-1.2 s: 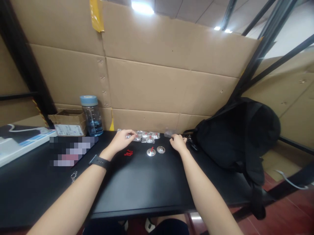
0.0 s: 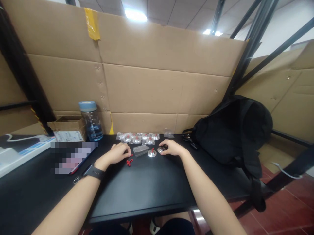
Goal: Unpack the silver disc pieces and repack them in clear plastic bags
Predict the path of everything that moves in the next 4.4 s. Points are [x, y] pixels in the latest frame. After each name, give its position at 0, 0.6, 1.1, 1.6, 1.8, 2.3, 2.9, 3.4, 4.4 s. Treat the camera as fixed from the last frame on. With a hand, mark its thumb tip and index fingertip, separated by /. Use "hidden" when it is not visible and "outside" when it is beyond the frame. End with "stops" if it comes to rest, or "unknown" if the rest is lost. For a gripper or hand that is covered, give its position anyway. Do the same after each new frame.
silver disc half: [161, 149] [160, 144] [144, 146] stops
small red clip: [132, 155] [135, 145] [139, 145] [140, 145] [140, 145] [142, 144] stops
left hand: [130, 153]/[129, 155] [134, 145]/[134, 144] [141, 144]/[142, 146] [142, 144]/[144, 145] [142, 145]/[143, 146] [142, 144]/[142, 145] [141, 144]/[142, 144] [141, 144]/[142, 144] [142, 146]/[142, 147]
right hand: [162, 154]/[159, 146] [160, 148]/[158, 141] [143, 152]/[142, 142] [142, 151]/[143, 141] [142, 151]/[143, 142] [142, 151]/[144, 141] [144, 151]/[145, 141] [145, 151]/[147, 140] [143, 152]/[146, 145]

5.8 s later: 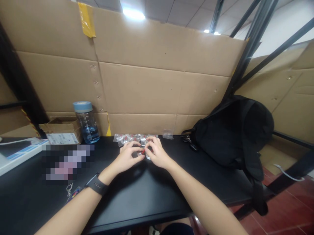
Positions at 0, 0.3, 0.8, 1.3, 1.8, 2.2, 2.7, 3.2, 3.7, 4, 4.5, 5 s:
silver disc with red clip: [148, 156] [148, 156] [149, 156] [148, 150] [143, 152] [143, 151] [143, 150] [153, 145] [158, 141] [155, 146] [155, 148] [156, 150]
silver disc half: [143, 151] [143, 152] [141, 151] [141, 149] [141, 152] [142, 151] [142, 150] [152, 145] [157, 141] [154, 146] [154, 148] [155, 150]
clear plastic bag: [138, 157] [138, 157] [138, 157] [138, 157] [138, 157] [138, 157] [138, 157] [140, 155] [140, 153] [139, 152] [136, 150] [144, 154]
small red clip: [143, 153] [142, 153] [139, 149] [140, 147] hidden hidden hidden hidden hidden hidden hidden hidden
left hand: [143, 156]/[145, 152] [142, 153]/[142, 154] [140, 148]/[140, 148] [140, 147]/[140, 149] [141, 150]/[142, 151] [141, 150]/[142, 151] [140, 150]/[141, 151] [130, 155]/[140, 148] [135, 149]/[137, 145] [134, 152]/[134, 140] [133, 152]/[134, 150] [141, 162]/[148, 159]
right hand: [146, 150]/[145, 150] [147, 152]/[147, 149] [151, 155]/[151, 155] [150, 147]/[150, 149] [144, 149]/[145, 148] [144, 148]/[145, 146] [143, 151]/[142, 144] [148, 149]/[147, 140] [154, 145]/[153, 137] [152, 150]/[149, 142] [152, 152]/[149, 144] [154, 157]/[150, 150]

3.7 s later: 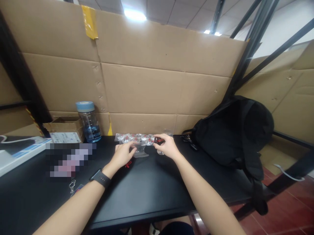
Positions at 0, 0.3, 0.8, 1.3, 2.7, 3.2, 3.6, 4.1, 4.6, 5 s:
silver disc with red clip: [158, 140] [156, 145] [155, 147] [156, 149] [152, 154] [152, 153] [153, 155] [149, 156] [146, 156] [144, 159]
silver disc half: [158, 140] [155, 145] [154, 147] [155, 149] [152, 154] [151, 153] [152, 155] [149, 156] [146, 156] [144, 159]
left hand: [136, 148]/[138, 144] [135, 151]/[135, 140] [133, 151]/[134, 149] [142, 161]/[148, 158] [142, 168]/[148, 163] [142, 169]/[149, 165] [141, 169]/[147, 164] [141, 168]/[147, 164] [142, 169]/[148, 164] [140, 173]/[149, 166]
right hand: [155, 145]/[154, 137] [153, 150]/[149, 142] [153, 151]/[149, 144] [155, 156]/[151, 149] [148, 159]/[150, 156] [147, 155]/[148, 155] [151, 163]/[153, 159] [150, 160]/[148, 159] [149, 157]/[147, 156] [147, 155]/[147, 151]

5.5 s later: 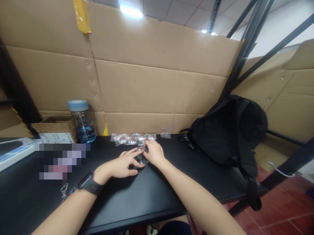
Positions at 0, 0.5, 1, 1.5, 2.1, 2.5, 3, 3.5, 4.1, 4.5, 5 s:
silver disc with red clip: [141, 159] [139, 158] [139, 155] [140, 153] [143, 153] [139, 151] [140, 151] [140, 149] [139, 152] [137, 147] [136, 146]
silver disc half: [141, 159] [139, 158] [139, 155] [140, 153] [143, 153] [139, 151] [140, 151] [140, 149] [139, 152] [137, 147] [136, 146]
clear plastic bag: [141, 157] [139, 158] [139, 155] [140, 152] [141, 153] [139, 151] [140, 151] [139, 149] [139, 153] [137, 148] [136, 146]
left hand: [135, 173]/[144, 167] [132, 156]/[140, 151] [139, 161]/[140, 152] [137, 152]/[135, 157] [139, 154]/[141, 153] [135, 153]/[137, 152] [134, 152]/[134, 149] [134, 152]/[134, 146] [137, 154]/[135, 150] [131, 148]/[132, 148] [128, 148]/[131, 147]
right hand: [145, 152]/[144, 147] [149, 152]/[146, 148] [144, 153]/[144, 153] [144, 151]/[147, 154] [142, 158]/[143, 152] [143, 153]/[143, 153] [146, 153]/[146, 153] [145, 150]/[146, 151] [145, 151]/[146, 152] [157, 145]/[157, 145] [164, 143]/[163, 139]

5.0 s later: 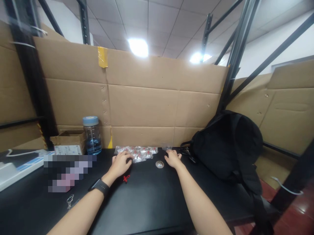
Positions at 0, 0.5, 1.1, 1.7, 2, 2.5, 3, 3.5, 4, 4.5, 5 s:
silver disc half: [159, 164] [159, 164] [160, 163] [148, 156] [143, 159] [143, 158] [141, 160] [140, 160] [141, 161] [143, 162] [145, 166]
clear plastic bag: [169, 149] [145, 169] [142, 168] stops
small red clip: [126, 178] [126, 178] [130, 167] [139, 160] [139, 162] [140, 161] [140, 161] [139, 160] [140, 161] [142, 162] [144, 166]
left hand: [130, 160]/[133, 159] [122, 177]/[128, 174] [129, 168]/[128, 168] [139, 161]/[136, 162] [140, 162]/[137, 164] [141, 161]/[138, 161] [140, 159]/[141, 160] [138, 160]/[139, 161] [139, 161]/[140, 162] [141, 160]/[142, 160] [143, 169]/[144, 164]
right hand: [165, 156]/[164, 152] [155, 159]/[152, 160] [159, 167]/[156, 160] [147, 163]/[149, 151] [144, 166]/[146, 151] [143, 165]/[146, 152] [141, 167]/[143, 155] [139, 167]/[142, 160] [142, 163]/[144, 157] [145, 164]/[144, 157] [146, 165]/[146, 157]

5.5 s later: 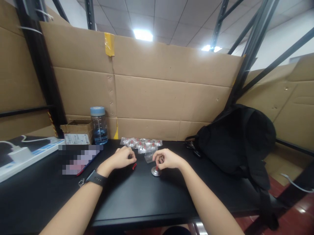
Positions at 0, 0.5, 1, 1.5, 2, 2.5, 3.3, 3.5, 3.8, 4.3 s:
silver disc half: [161, 159] [164, 156] [167, 158] [167, 159] [168, 159] [157, 148] [148, 149] [149, 149] [147, 149] [148, 152]
small red clip: [134, 167] [137, 165] [142, 158] [140, 153] [139, 149] [142, 148] [145, 149] [146, 149] [146, 150] [147, 153]
left hand: [137, 160]/[135, 161] [136, 163]/[135, 165] [141, 158]/[140, 159] [141, 154]/[141, 153] [140, 149]/[140, 151] [143, 148]/[144, 149] [147, 149]/[149, 150] [146, 150]/[147, 151] [146, 150]/[146, 149] [147, 152]/[147, 152]
right hand: [159, 167]/[154, 162] [166, 161]/[164, 154] [168, 164]/[164, 156] [168, 164]/[165, 155] [171, 166]/[165, 158] [156, 154]/[155, 144] [146, 157]/[148, 146] [146, 156]/[149, 145] [147, 152]/[149, 146] [150, 153]/[150, 146]

